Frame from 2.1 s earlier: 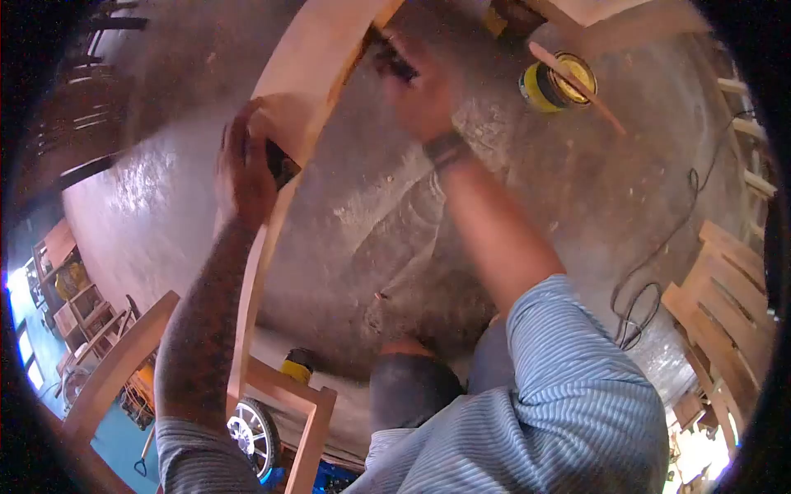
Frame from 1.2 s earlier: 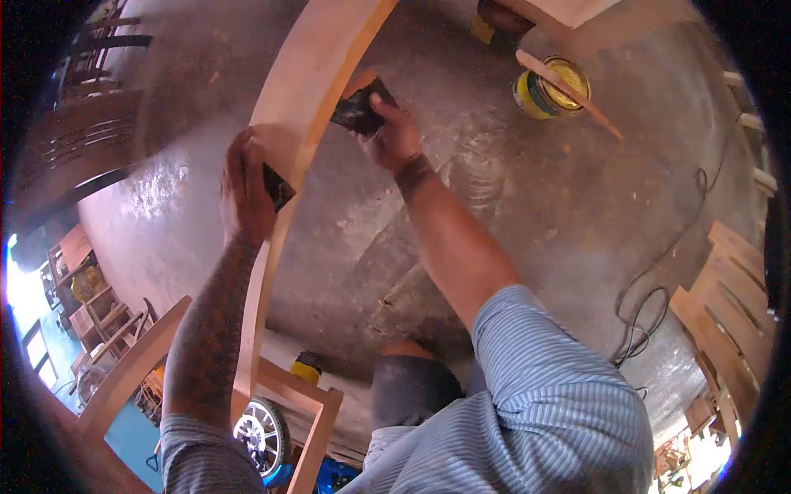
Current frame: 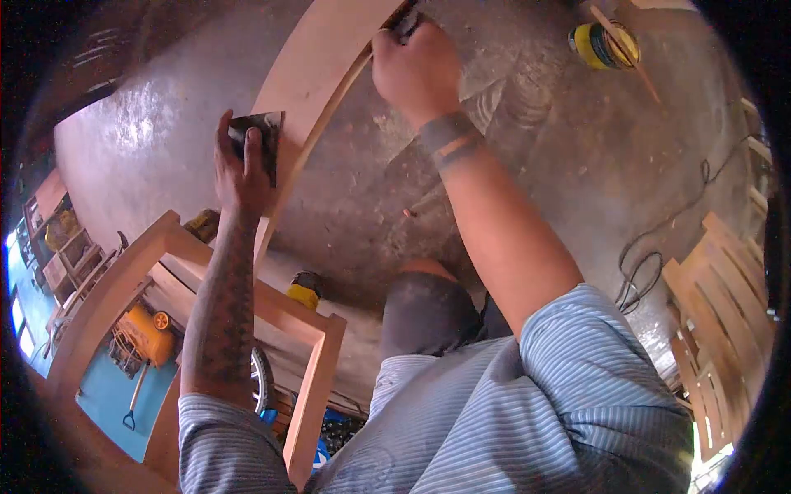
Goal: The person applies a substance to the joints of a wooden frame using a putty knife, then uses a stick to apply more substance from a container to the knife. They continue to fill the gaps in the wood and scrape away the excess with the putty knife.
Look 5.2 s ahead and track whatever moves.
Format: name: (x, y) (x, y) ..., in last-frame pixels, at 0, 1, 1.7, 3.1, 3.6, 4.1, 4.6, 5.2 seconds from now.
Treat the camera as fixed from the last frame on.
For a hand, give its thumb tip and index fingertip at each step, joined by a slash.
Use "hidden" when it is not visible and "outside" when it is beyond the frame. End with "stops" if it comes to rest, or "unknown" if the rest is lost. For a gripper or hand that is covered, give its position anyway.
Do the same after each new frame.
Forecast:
dark metal putty scraper with pale smears: (257, 142) (260, 137) (261, 136) (262, 134) (263, 135) (263, 137) (241, 142) (461, 268)
black metal putty scraper with orange filler on its edge: (402, 21) (387, 73) (411, 79) (442, 16) (369, 140) (329, 172) (413, 163) (565, 264)
left hand: (251, 131)/(230, 115) (250, 129)/(235, 113) (242, 127)/(232, 111) (242, 127)/(234, 110) (244, 127)/(233, 112) (246, 130)/(233, 113) (240, 130)/(222, 118) (428, 269)/(435, 253)
right hand: (379, 31)/(393, 36) (380, 83)/(383, 49) (403, 88)/(407, 66) (435, 28)/(433, 9) (365, 142)/(345, 126) (347, 188)/(325, 170) (422, 168)/(406, 143) (566, 281)/(562, 254)

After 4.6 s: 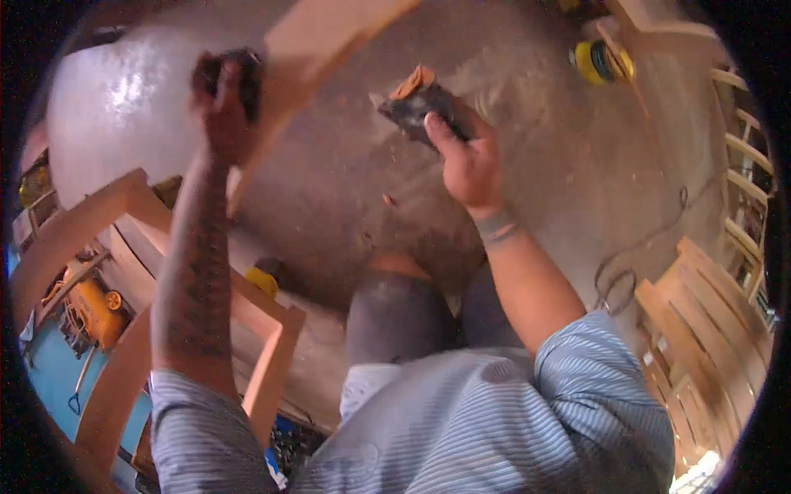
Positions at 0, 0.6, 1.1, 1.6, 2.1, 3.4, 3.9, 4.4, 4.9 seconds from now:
dark metal putty scraper with pale smears: (235, 82) (453, 244) (486, 260) (462, 261) (460, 249) (445, 266) (476, 301) (481, 308) (454, 284)
black metal putty scraper with orange filler on its edge: (423, 111) (562, 250) (554, 282) (507, 265) (537, 252) (529, 270) (552, 250) (555, 252) (542, 234)
left hand: (238, 69)/(224, 52) (419, 237)/(425, 226) (491, 275)/(498, 265) (474, 271)/(476, 251) (460, 269)/(468, 245) (446, 286)/(459, 256) (468, 311)/(489, 273) (479, 324)/(498, 288) (455, 306)/(455, 247)
right hand: (433, 115)/(418, 92) (564, 267)/(558, 240) (546, 298)/(559, 266) (516, 280)/(513, 247) (546, 251)/(539, 220) (537, 293)/(531, 253) (543, 288)/(537, 255) (550, 276)/(535, 250) (536, 264)/(525, 241)

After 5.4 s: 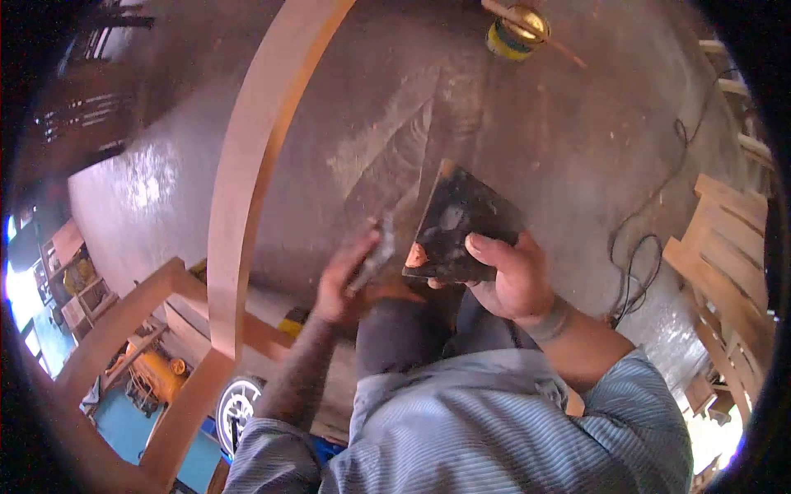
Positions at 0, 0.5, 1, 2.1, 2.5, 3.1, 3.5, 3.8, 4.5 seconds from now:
dark metal putty scraper with pale smears: (374, 251) outside outside outside outside outside outside (297, 2) outside
black metal putty scraper with orange filler on its edge: (460, 225) outside hidden outside outside outside outside outside outside
left hand: (370, 260)/(370, 228) (303, 0)/outside outside outside (305, 7)/outside outside outside (303, 8)/(301, 4) outside
right hand: (461, 259)/(451, 222) outside outside outside outside outside outside outside outside

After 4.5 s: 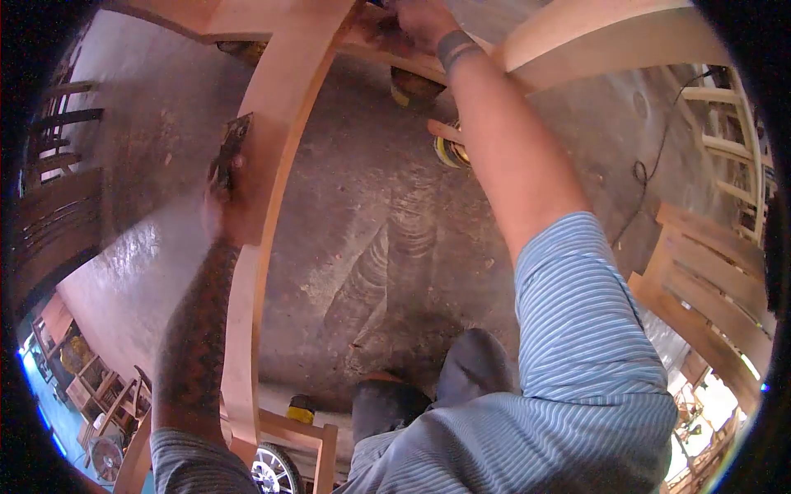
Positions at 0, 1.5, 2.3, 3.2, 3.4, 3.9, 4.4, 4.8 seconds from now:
dark metal putty scraper with pale smears: (230, 151) (218, 161) (196, 398) (221, 392) (237, 401) (280, 421) (301, 437) (291, 450)
black metal putty scraper with orange filler on its edge: (378, 4) (307, 26) hidden hidden hidden hidden (251, 441) (262, 451)
left hand: (239, 157)/(233, 152) (227, 171)/(209, 145) (225, 395)/(216, 379) (239, 386)/(230, 380) (246, 388)/(239, 382) (293, 414)/(289, 406) (305, 439)/(298, 432) (296, 453)/(286, 445)
right hand: outside (295, 76)/(295, 55) (336, 78)/(316, 58) (265, 114)/(249, 95) (247, 130)/(230, 114) (203, 200)/(185, 188) (258, 445)/(254, 434) (271, 453)/(264, 447)

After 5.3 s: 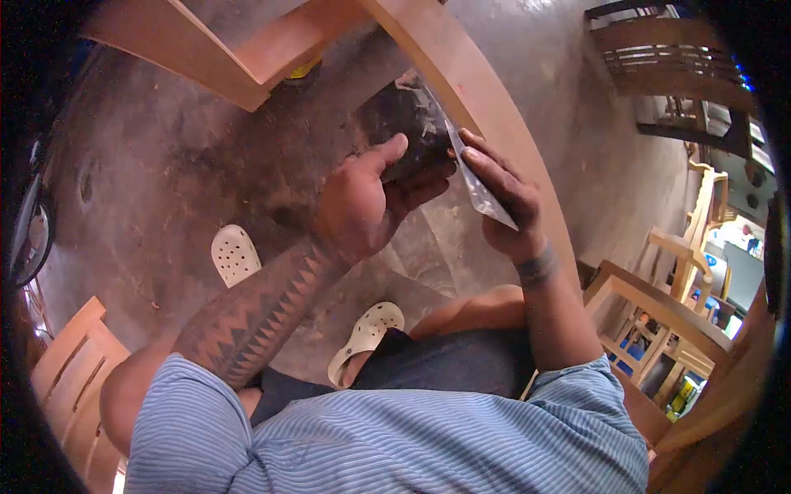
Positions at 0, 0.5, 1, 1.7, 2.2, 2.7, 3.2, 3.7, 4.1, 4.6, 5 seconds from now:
dark metal putty scraper with pale smears: (402, 121) (387, 111) (387, 116) (318, 11) outside outside outside (379, 47) (438, 102) outside outside
black metal putty scraper with orange filler on its edge: (480, 185) (453, 144) (492, 140) (565, 204) (564, 202) (560, 208) stops
left hand: (395, 138)/(426, 135) (389, 132)/(410, 131) (382, 134)/(412, 132) outside/(313, 6) outside outside/(307, 3) (348, 7)/(335, 15) (389, 59)/(380, 47) (438, 103)/(428, 76) outside outside
right hand: (467, 190)/(464, 151) (463, 174)/(450, 137) (469, 152)/(466, 127) (562, 201)/(566, 178) (564, 200)/(561, 184) stops

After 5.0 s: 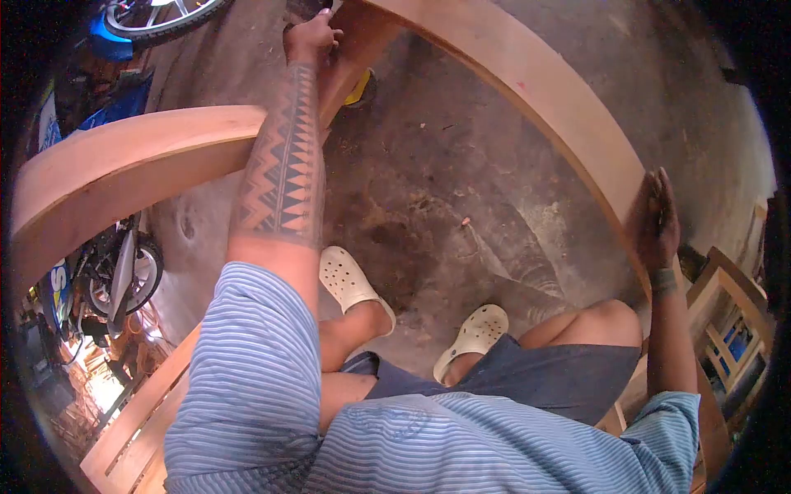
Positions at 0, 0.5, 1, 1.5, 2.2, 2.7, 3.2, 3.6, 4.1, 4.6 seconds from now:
dark metal putty scraper with pale smears: (308, 7) (346, 21) (423, 57) (437, 67) (458, 84) (531, 169) (477, 103) (485, 137) (517, 127) (445, 91)
left hand: (327, 7)/(332, 20) (379, 39)/(371, 43) (450, 91)/(431, 70) (308, 2)/(322, 12) (472, 99)/(460, 74) (528, 170)/(519, 142) (494, 111)/(479, 84) (495, 142)/(487, 118) (526, 138)/(518, 104) (467, 114)/(463, 95)

